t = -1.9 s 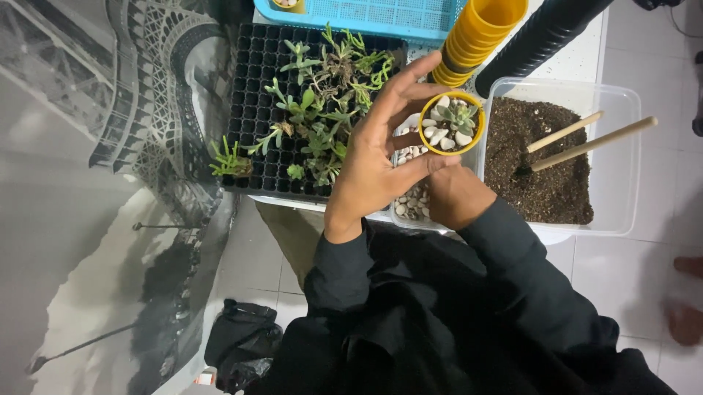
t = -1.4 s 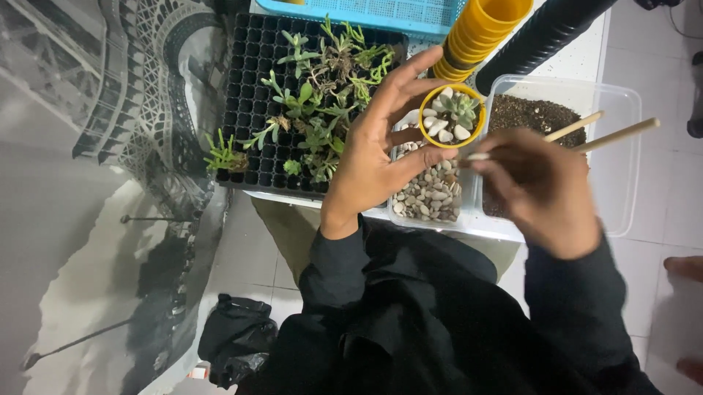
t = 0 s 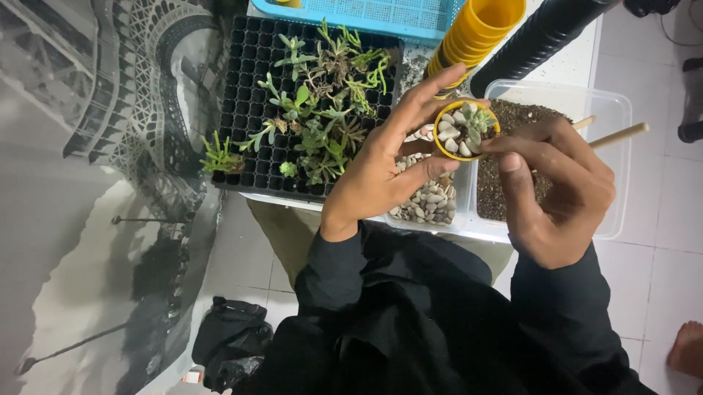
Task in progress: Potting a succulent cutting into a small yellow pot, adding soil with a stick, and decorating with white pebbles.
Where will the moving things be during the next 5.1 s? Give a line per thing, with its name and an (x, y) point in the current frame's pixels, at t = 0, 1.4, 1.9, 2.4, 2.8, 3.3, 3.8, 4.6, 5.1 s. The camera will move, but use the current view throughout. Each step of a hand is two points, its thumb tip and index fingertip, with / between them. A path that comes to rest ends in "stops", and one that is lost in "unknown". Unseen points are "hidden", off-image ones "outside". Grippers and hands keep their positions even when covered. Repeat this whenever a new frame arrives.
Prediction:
yellow pot with succulent and pebbles: (466, 131) (415, 102) (422, 111) (450, 125) (448, 121) (451, 126) (452, 125) (466, 128) (463, 126)
rounded pale pebble: hidden hidden (438, 175) (466, 141) (462, 136) (464, 140) (464, 141) (475, 146) (470, 143)
left hand: (457, 162)/(448, 74) (415, 137)/(398, 39) (440, 146)/(414, 53) (470, 162)/(437, 61) (465, 155)/(429, 58) (469, 162)/(435, 58) (467, 160)/(431, 59) (475, 164)/(453, 63) (473, 160)/(447, 61)
right hand: (507, 152)/(490, 147) (428, 187)/(420, 184) (434, 178)/(434, 167) (471, 142)/(478, 142) (523, 148)/(509, 146) (505, 144)/(489, 141) (525, 141)/(527, 133) (487, 140)/(497, 133) (511, 149)/(493, 139)

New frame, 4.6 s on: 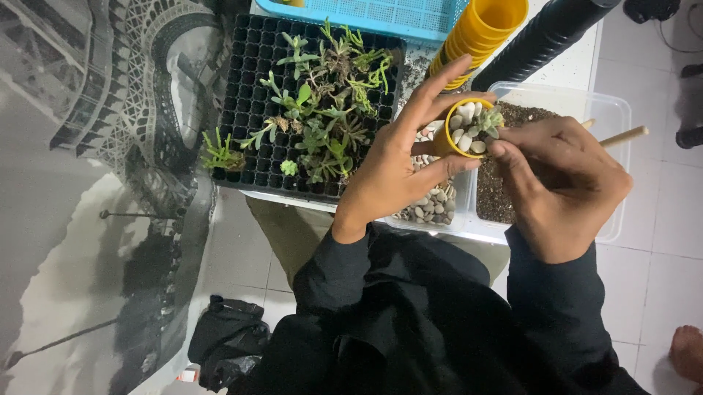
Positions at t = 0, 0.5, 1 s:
left hand: (477, 165)/(458, 63) (475, 160)/(452, 61) (463, 160)/(437, 64)
right hand: (489, 140)/(500, 134) (515, 150)/(496, 140) (635, 180)/(606, 138)

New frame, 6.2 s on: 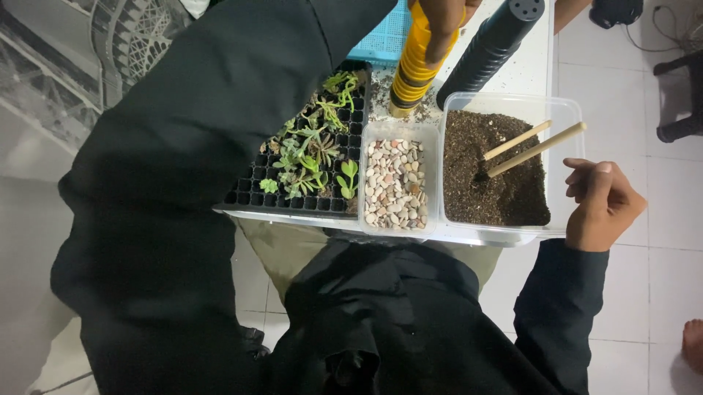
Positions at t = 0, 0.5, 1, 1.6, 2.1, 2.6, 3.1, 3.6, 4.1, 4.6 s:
mini trowel with wooden handle: (528, 154) (528, 154) (530, 155) (594, 142) (590, 152) (593, 156) (593, 168) (541, 152) (550, 151) (552, 154)
right hand: (606, 162)/(563, 169) (605, 163)/(564, 174) (527, 155)/(533, 147) (605, 132)/(675, 111) (611, 145)/(686, 123) (647, 150)/(681, 134) (655, 158)/(688, 140) (579, 138)/(590, 112) (569, 142)/(604, 111) (580, 135)/(615, 112)

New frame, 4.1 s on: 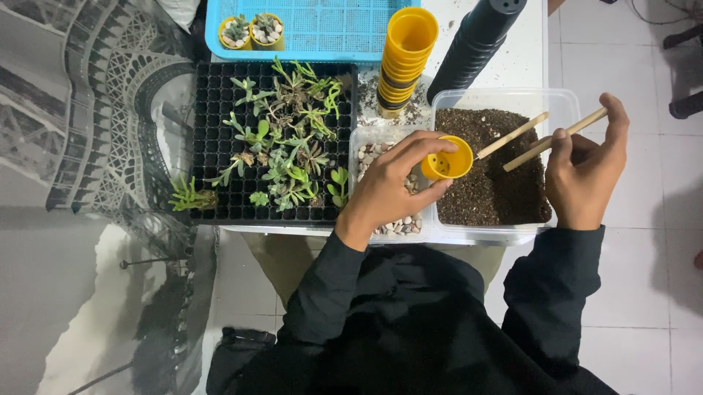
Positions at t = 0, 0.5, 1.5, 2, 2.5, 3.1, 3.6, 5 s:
small yellow pot: (447, 158) (447, 158) (450, 161) (448, 161) (454, 167) stops
mini trowel with wooden handle: (546, 144) (548, 146) (571, 143) (570, 142) (595, 133) (556, 123) (563, 123) (555, 140)
left hand: (447, 182)/(453, 151) (447, 182)/(452, 150) (449, 187)/(451, 137) (448, 186)/(450, 135) (449, 196)/(453, 135) (450, 197)/(453, 136) (452, 198)/(455, 155) (453, 196)/(456, 139)
right hand: (566, 133)/(601, 99) (577, 126)/(613, 99) (610, 119)/(652, 99) (607, 118)/(646, 96) (658, 99)/(617, 122) (601, 90)/(655, 60) (605, 95)/(665, 73) (586, 131)/(595, 111)

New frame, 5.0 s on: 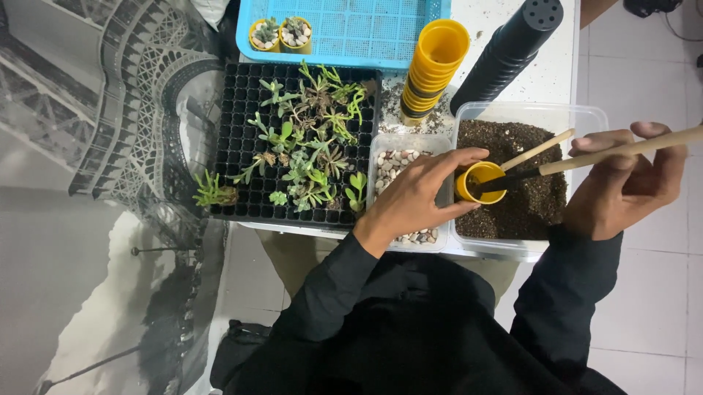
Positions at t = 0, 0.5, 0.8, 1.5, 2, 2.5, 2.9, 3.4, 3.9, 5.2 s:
mini trowel with wooden handle: (588, 159) (590, 161) (613, 159) (550, 178) (602, 159) (603, 160) (576, 157) (561, 154) (556, 150) (565, 155)
right hand: (622, 152)/(632, 132) (636, 159)/(671, 131) (686, 156)/(675, 138) (578, 144)/(609, 110) (631, 156)/(684, 110) (635, 147)/(694, 111) (598, 141)/(637, 117) (574, 137)/(612, 115) (556, 147)/(611, 102) (586, 144)/(641, 110)

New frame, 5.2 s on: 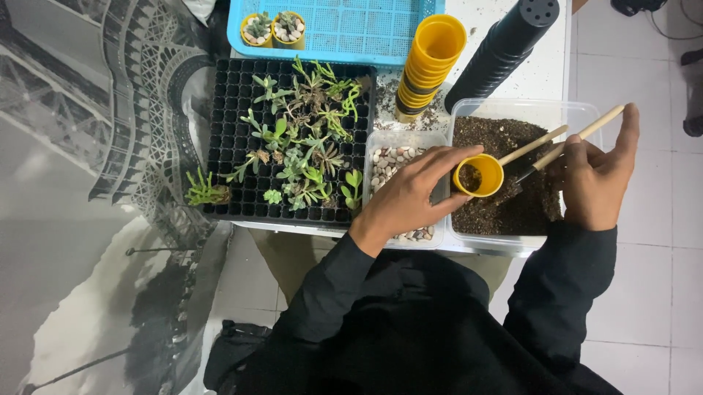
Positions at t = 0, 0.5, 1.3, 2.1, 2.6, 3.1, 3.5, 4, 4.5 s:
mini trowel with wooden handle: (558, 151) (583, 146) (582, 129) (594, 152) (593, 145) (616, 156) (607, 137) (580, 138) (556, 136)
right hand: (579, 140)/(632, 106) (612, 132)/(667, 98) (606, 113)/(691, 102) (607, 152)/(608, 132) (600, 147)/(597, 129) (685, 146)/(672, 146) (644, 126)/(673, 134) (634, 122)/(650, 129) (594, 127)/(603, 128)

